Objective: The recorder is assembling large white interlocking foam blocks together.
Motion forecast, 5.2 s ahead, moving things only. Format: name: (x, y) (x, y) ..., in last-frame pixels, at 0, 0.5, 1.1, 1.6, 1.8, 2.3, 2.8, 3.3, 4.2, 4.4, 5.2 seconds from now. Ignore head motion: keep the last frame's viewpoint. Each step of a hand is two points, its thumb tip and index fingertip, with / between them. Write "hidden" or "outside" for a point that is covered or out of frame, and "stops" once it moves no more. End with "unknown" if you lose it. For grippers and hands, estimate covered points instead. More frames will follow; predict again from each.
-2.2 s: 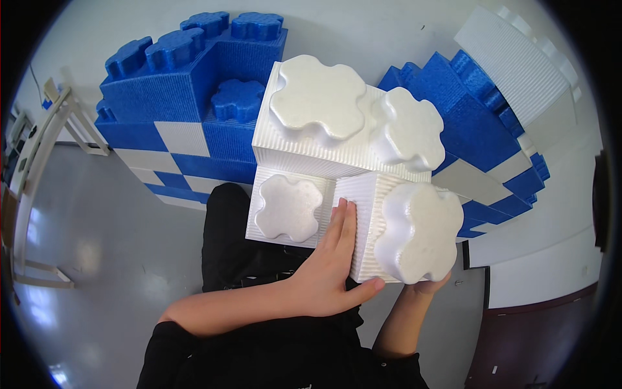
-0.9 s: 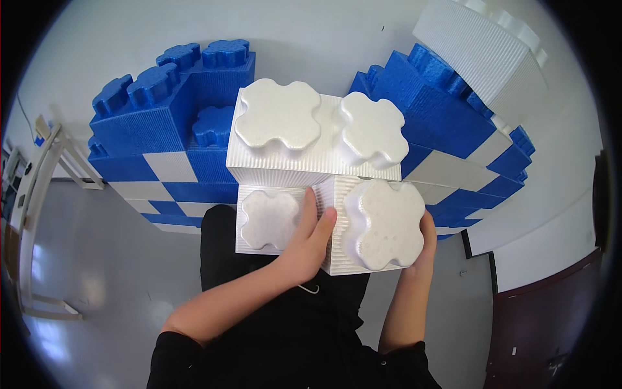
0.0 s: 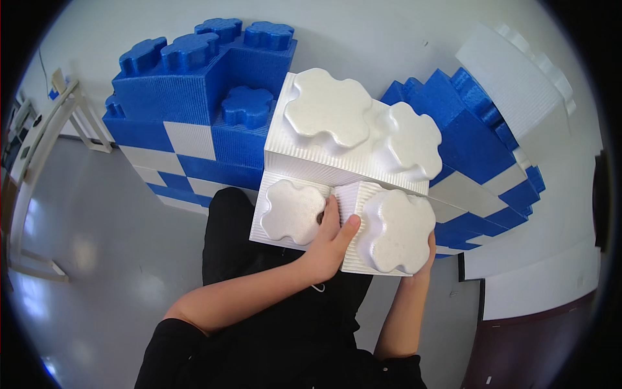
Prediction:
small white single-stud foam block: (387, 229) (386, 231) (388, 232) (389, 236) (387, 235) (383, 232) (396, 252) (300, 230) (289, 209) stops
left hand: (355, 217)/(329, 201) (346, 224)/(328, 206) (350, 229)/(330, 208) (357, 239)/(333, 210) (354, 240)/(333, 207) (347, 242)/(332, 204) (351, 279)/(326, 208) (235, 226)/(252, 198) (233, 212)/(251, 192) (238, 192)/(253, 177) (236, 191)/(255, 180)
right hand: (420, 222)/(407, 205) (403, 230)/(406, 207) (413, 235)/(410, 212) (420, 239)/(409, 219) (422, 241)/(408, 222) (428, 237)/(410, 219) (422, 259)/(397, 235) (367, 221)/(331, 203) (341, 206)/(327, 192) (339, 207)/(336, 187) (339, 208)/(335, 187)

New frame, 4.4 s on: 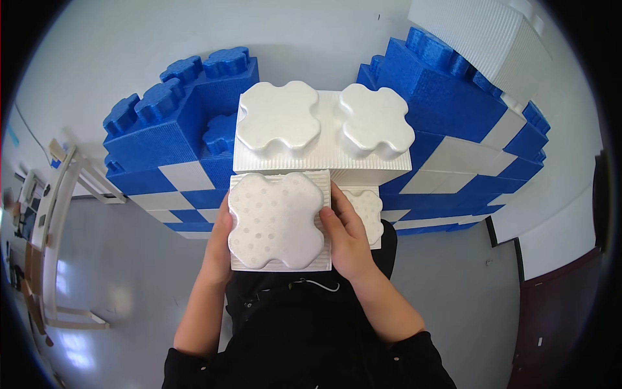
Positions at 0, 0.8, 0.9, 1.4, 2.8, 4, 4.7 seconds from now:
small white single-stud foam block: (279, 221) (278, 219) (280, 220) (276, 221) (274, 227) (279, 226) (265, 232)
left hand: (227, 215)/(243, 198) (228, 214)/(247, 200) (225, 219)/(248, 207) (219, 230)/(243, 216) unknown
right hand: (323, 207)/(322, 187) (323, 208)/(321, 187) (329, 212)/(322, 191) (328, 234)/(324, 199) (320, 242)/(327, 203) (329, 242)/(327, 204) (318, 249)/(329, 207)

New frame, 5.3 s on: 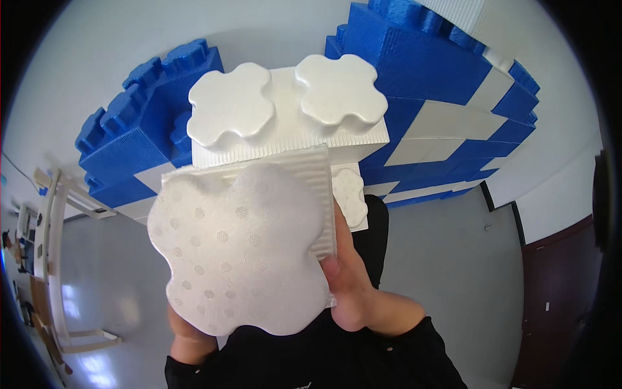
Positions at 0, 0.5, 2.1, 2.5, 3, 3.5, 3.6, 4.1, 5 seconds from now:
small white single-stud foam block: (245, 241) (390, 204) (356, 197) (352, 196) (347, 192) (347, 198) stops
left hand: (169, 285)/(195, 239) (363, 236)/(325, 187) (308, 195)/(292, 173) (308, 191)/(295, 173) (308, 188)/(293, 172) (293, 200)/(297, 187) (290, 203)/(301, 190) (297, 212)/(303, 190) (301, 210)/(294, 186)
right hand: (322, 258)/(320, 196) (450, 217)/(428, 187) (403, 178)/(384, 163) (394, 176)/(379, 168) (390, 173)/(371, 168) (389, 177)/(366, 173) (389, 177)/(364, 172) (393, 182)/(365, 176) (398, 180)/(369, 171)

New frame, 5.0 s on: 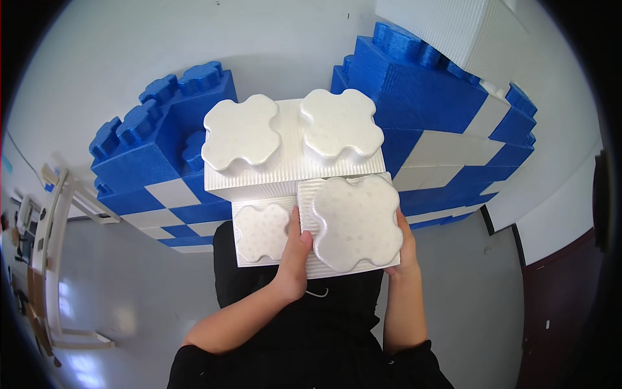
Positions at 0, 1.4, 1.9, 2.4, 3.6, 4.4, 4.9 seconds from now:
small white single-stud foam block: (352, 225) (266, 243) (260, 235) (261, 229) (262, 235) stops
left hand: (307, 231)/(301, 209) (206, 258)/(224, 222) (207, 244)/(227, 221) (217, 229)/(235, 218) (218, 239)/(235, 225) (218, 238)/(234, 224) unknown
right hand: (398, 207)/(371, 198) (321, 223)/(296, 207) (307, 218)/(290, 203) (300, 214)/(291, 206) (323, 229)/(338, 199) (329, 228)/(339, 200) (330, 228)/(338, 200)

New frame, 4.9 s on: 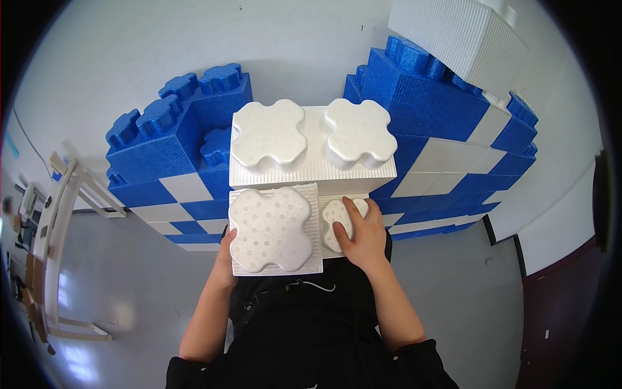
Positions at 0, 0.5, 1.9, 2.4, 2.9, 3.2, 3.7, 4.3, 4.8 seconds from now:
small white single-stud foam block: (274, 230) (273, 230) (277, 230) (278, 235) (273, 233) (277, 232) (266, 229) (253, 236) (349, 241)

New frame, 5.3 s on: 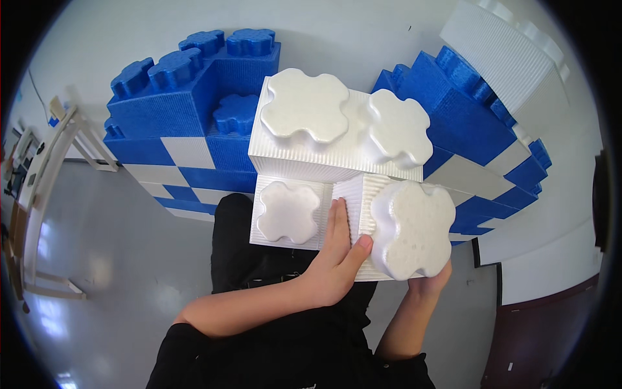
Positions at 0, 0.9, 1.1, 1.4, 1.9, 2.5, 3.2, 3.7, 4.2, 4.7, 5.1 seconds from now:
small white single-stud foam block: (398, 229) (382, 216) (380, 212) (382, 217) (384, 226) (383, 224) (394, 227) (408, 240) (319, 235) (287, 225) (296, 215)
right hand: (442, 242)/(427, 219) (418, 224)/(402, 211) (414, 223)/(398, 211) (416, 228)/(399, 212) (414, 235)/(401, 217) (420, 239)/(403, 220) (428, 241)/(412, 219) (444, 252)/(430, 227) (366, 245)/(341, 225) (341, 235)/(328, 204) (344, 227)/(333, 204)

